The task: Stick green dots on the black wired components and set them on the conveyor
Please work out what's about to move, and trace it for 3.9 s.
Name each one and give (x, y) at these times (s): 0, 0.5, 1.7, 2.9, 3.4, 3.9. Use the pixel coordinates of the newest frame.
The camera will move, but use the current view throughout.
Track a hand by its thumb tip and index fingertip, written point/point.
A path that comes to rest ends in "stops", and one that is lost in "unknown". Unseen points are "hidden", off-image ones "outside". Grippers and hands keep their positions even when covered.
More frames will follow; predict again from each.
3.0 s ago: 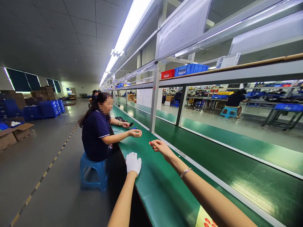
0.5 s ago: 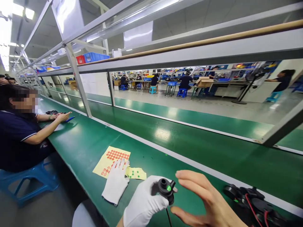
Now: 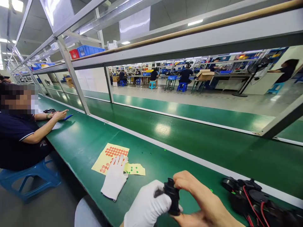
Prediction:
black wired component: (171, 196) (166, 190) (173, 196) (190, 110) (166, 120) (146, 128)
left hand: (176, 199)/(175, 201) (155, 179)/(172, 202) (178, 204)/(164, 183) (145, 173)/(148, 170) unknown
right hand: (174, 204)/(173, 192) (168, 186)/(168, 189) (178, 206)/(167, 186) (182, 116)/(180, 109) unknown

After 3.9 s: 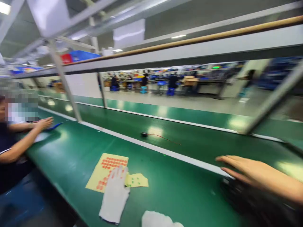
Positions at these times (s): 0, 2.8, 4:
black wired component: hidden (151, 207) (160, 205)
left hand: (127, 189)/(132, 176) (170, 208)/(175, 203) outside/(155, 201)
right hand: (231, 173)/(225, 170) (160, 184)/(151, 191) (165, 201)/(154, 193)

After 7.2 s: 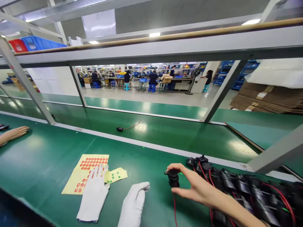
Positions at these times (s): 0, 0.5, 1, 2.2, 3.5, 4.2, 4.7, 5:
black wired component: (173, 178) (159, 215) (146, 196) (140, 213) (149, 212) (149, 201) (151, 162) (144, 124)
left hand: (118, 186)/(124, 174) (164, 223)/(159, 210) (151, 203)/(145, 194) (144, 209)/(149, 206) (158, 214)/(152, 199) (149, 198)/(154, 207) (135, 188)/(144, 181) (122, 188)/(124, 177)
right hand: (174, 186)/(167, 170) (169, 171)/(165, 169) (163, 204)/(155, 196) (159, 214)/(144, 208) (157, 224)/(145, 196) (159, 182)/(150, 194) (151, 162)/(152, 163) (144, 126)/(144, 124)

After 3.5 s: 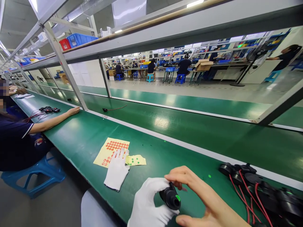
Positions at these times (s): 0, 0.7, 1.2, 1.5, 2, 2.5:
black wired component: (170, 196) (171, 187) (176, 154) (168, 116) (159, 122) (159, 122)
black wired component: hidden hidden hidden hidden (261, 226) (229, 203)
left hand: (178, 202)/(172, 188) (171, 186)/(173, 196) (155, 174)/(163, 171) (140, 172)/(143, 164) (126, 163)/(128, 150) (169, 187)/(173, 184)
right hand: (177, 210)/(167, 182) (184, 174)/(171, 183) (174, 154)/(176, 155) (168, 119)/(169, 116) (211, 152)/(210, 149) (237, 215)/(231, 202)

